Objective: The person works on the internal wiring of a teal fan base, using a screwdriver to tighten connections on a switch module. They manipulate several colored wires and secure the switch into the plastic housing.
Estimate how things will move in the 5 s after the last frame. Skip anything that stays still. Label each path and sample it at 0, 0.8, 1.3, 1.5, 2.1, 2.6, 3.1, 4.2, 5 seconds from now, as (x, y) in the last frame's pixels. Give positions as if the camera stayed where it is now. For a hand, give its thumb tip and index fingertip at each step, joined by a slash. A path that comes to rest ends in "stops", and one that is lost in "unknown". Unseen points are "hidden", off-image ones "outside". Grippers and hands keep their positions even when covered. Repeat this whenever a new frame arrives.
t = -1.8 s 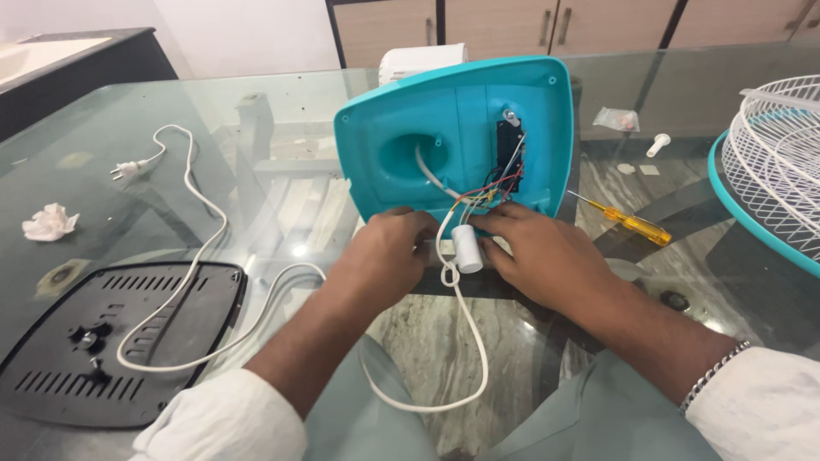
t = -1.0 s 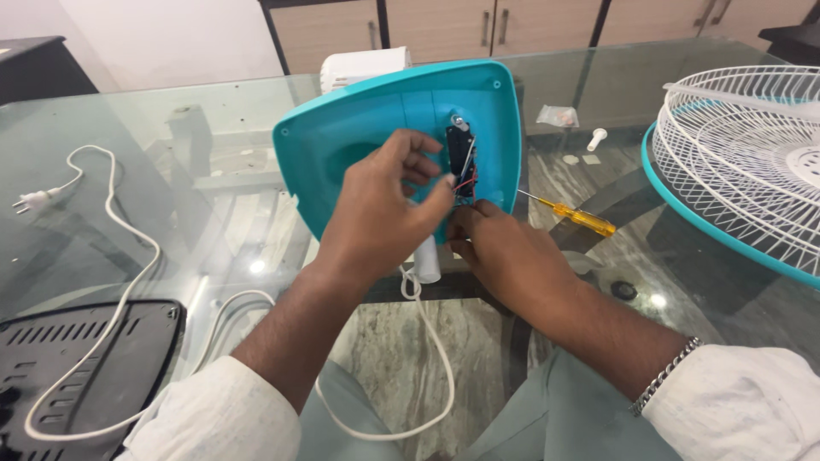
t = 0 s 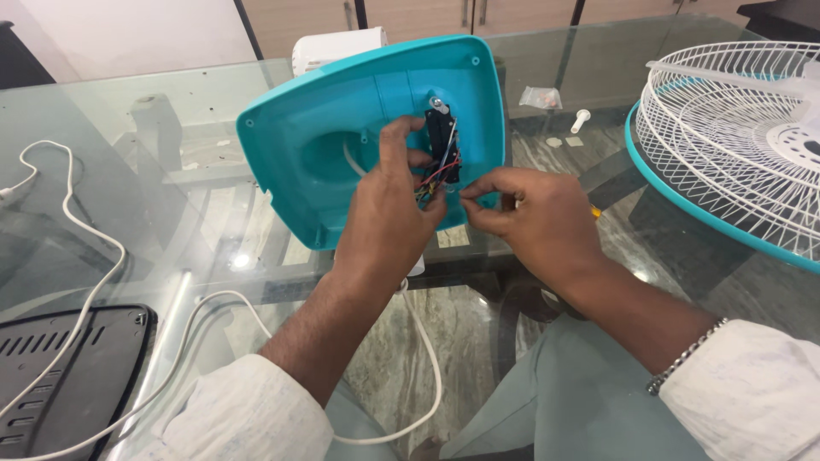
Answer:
left hand: (440, 196)/(413, 123) (442, 195)/(415, 127) (441, 195)/(414, 127) (441, 193)/(414, 128) (440, 194)/(415, 127) (442, 203)/(424, 130) (445, 203)/(425, 134) (450, 202)/(427, 142) (458, 199)/(430, 147)
right hand: (469, 214)/(471, 193) (458, 212)/(462, 194) (458, 211)/(462, 197) (457, 212)/(463, 195) (456, 206)/(461, 194) (454, 201)/(459, 193) (457, 203)/(461, 194) (445, 198)/(462, 194) (541, 130)/(547, 138)

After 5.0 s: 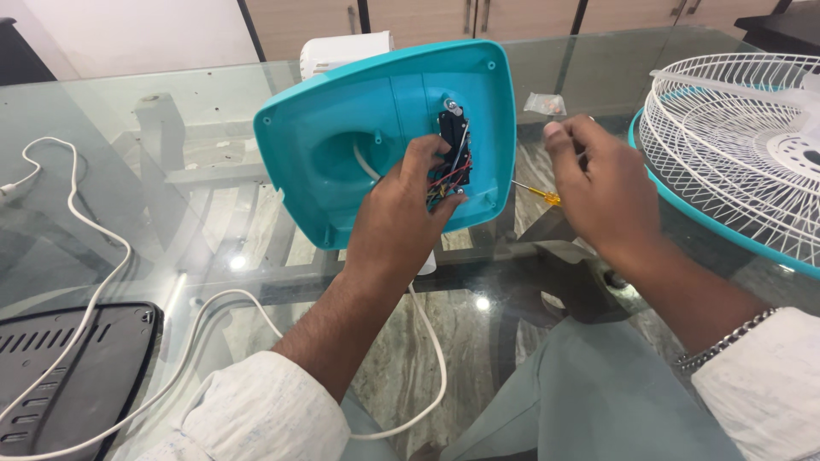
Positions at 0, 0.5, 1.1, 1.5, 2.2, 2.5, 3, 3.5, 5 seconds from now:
yellow-handled screwdriver: (552, 197) (549, 187) (497, 244) (495, 238) (491, 241) (489, 242) (482, 244) (485, 238) (501, 244)
left hand: (466, 199)/(440, 147) (465, 200)/(454, 163) stops
right hand: (549, 132)/(554, 140) (558, 198)/(556, 186) (490, 220)/(475, 211) (489, 212)/(477, 210) (485, 206)/(472, 221) (469, 224)/(467, 221) (479, 220)/(462, 236) (492, 213)/(473, 220) (489, 215)/(474, 232)

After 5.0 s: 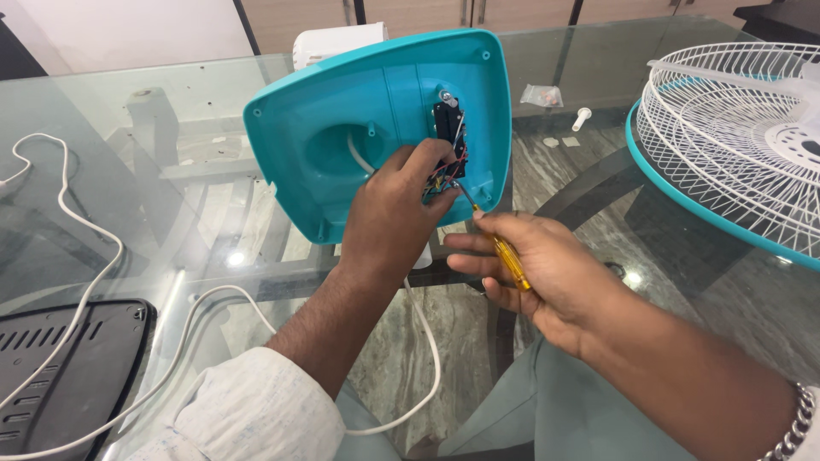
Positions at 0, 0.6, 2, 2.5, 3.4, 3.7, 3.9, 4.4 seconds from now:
yellow-handled screwdriver: (497, 241) (487, 239) (490, 236) (490, 229) (483, 233) stops
left hand: (457, 193)/(446, 157) (455, 192)/(446, 156) (456, 192)/(448, 157) (455, 190)/(447, 154) (453, 191)/(446, 151) (451, 192)/(446, 153) (450, 192)/(445, 154) (442, 164)/(421, 112)
right hand: (486, 211)/(471, 229) (478, 205)/(461, 232) (470, 213)/(476, 230) (488, 200)/(468, 223) (461, 210)/(467, 233) (480, 211)/(463, 230) (481, 209)/(460, 228) (473, 213)/(469, 226)

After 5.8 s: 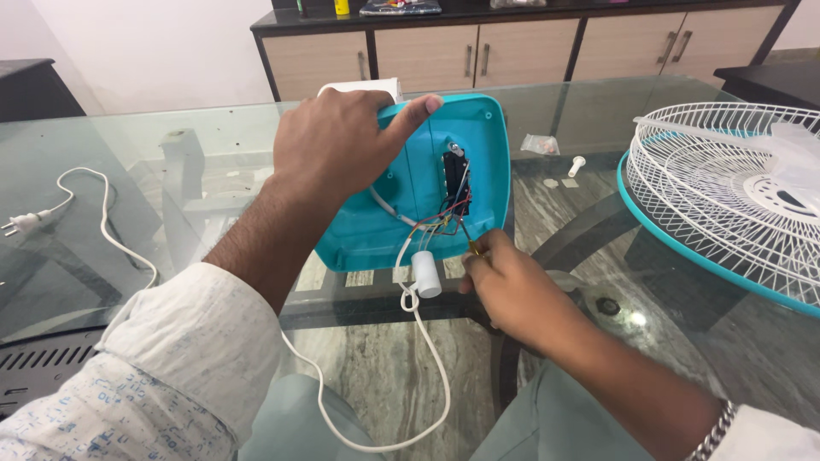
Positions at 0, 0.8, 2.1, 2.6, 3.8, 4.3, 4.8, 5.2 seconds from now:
yellow-handled screwdriver: (478, 248) (481, 253) (490, 241) (488, 247) (483, 252) (490, 243) (489, 243) (552, 177)
left hand: (436, 106)/(384, 120) (437, 106)/(383, 119) (435, 110)/(381, 123) (437, 108)/(383, 122) (437, 107)/(383, 117) (435, 108)/(382, 118) (436, 108)/(382, 119) (447, 154)/(402, 101)
right hand: (472, 259)/(473, 257) (473, 251)/(473, 261) (501, 256)/(506, 248) (486, 245)/(502, 251) (488, 253)/(477, 253) (489, 239)/(494, 242) (487, 247)/(491, 237) (497, 194)/(534, 182)

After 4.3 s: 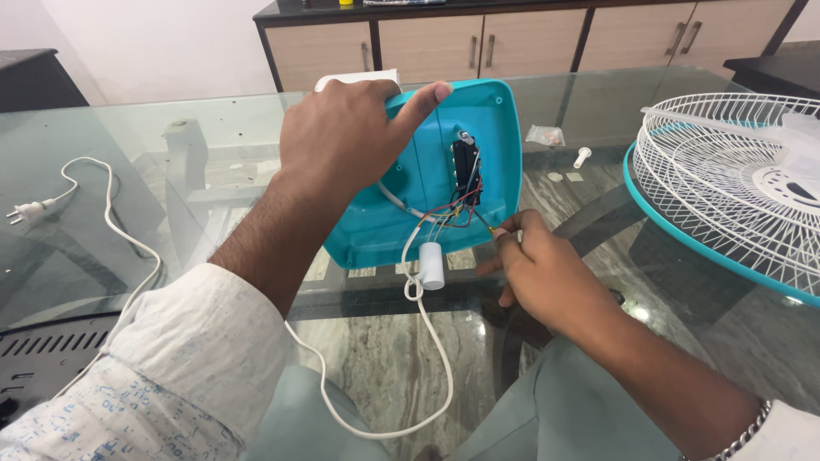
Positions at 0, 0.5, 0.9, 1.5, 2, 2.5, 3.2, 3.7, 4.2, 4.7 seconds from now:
yellow-handled screwdriver: (497, 236) (496, 236) (562, 169) (543, 159) (525, 147) (516, 169) (499, 165) (495, 158) (509, 162) (511, 162)
left hand: (443, 97)/(389, 108) (445, 97)/(389, 109) (455, 144)/(409, 90) (459, 167)/(413, 99) (463, 158)/(409, 106) (464, 155)/(412, 104) (461, 156)/(411, 105) (464, 156)/(411, 106) (458, 156)/(410, 101) (458, 154)/(408, 98)
right hand: (497, 232)/(501, 235) (494, 239)/(497, 230) (505, 185)/(543, 174) (485, 188)/(518, 171) (529, 161)/(507, 149) (506, 181)/(498, 147) (503, 173)/(522, 159) (494, 168)/(508, 172) (503, 171)/(518, 163) (513, 145)/(510, 163)

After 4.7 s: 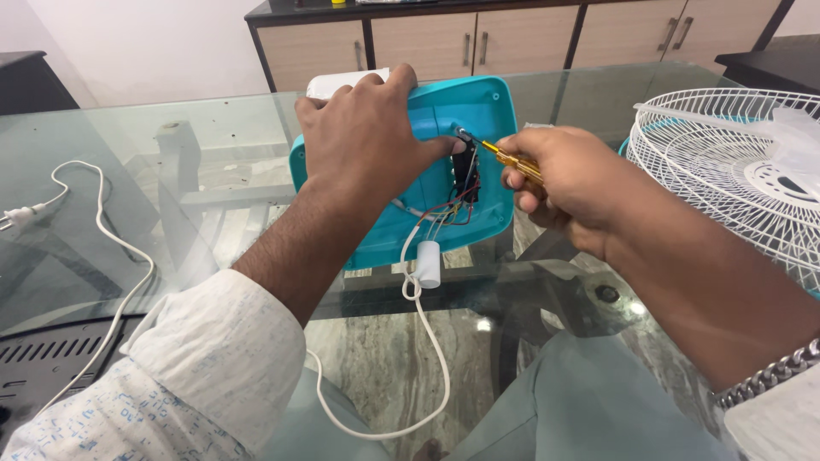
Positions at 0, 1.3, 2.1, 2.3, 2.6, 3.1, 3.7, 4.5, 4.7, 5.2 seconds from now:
yellow-handled screwdriver: (509, 160) (507, 150) (538, 154) (533, 157) (530, 161) (546, 146) (523, 231) (505, 247) stops
left hand: (456, 152)/(405, 95) (460, 153)/(410, 96) (479, 167)/(454, 141) (467, 160)/(452, 145) (461, 151)/(452, 147) (455, 164)/(445, 140) (446, 193)/(450, 188) stops
right hand: (510, 142)/(508, 161) (501, 129)/(492, 144) (532, 168)/(533, 144) (523, 166)/(526, 140) (518, 170)/(521, 140) (545, 163)/(540, 151) (517, 240)/(522, 229) (498, 256)/(504, 247) stops

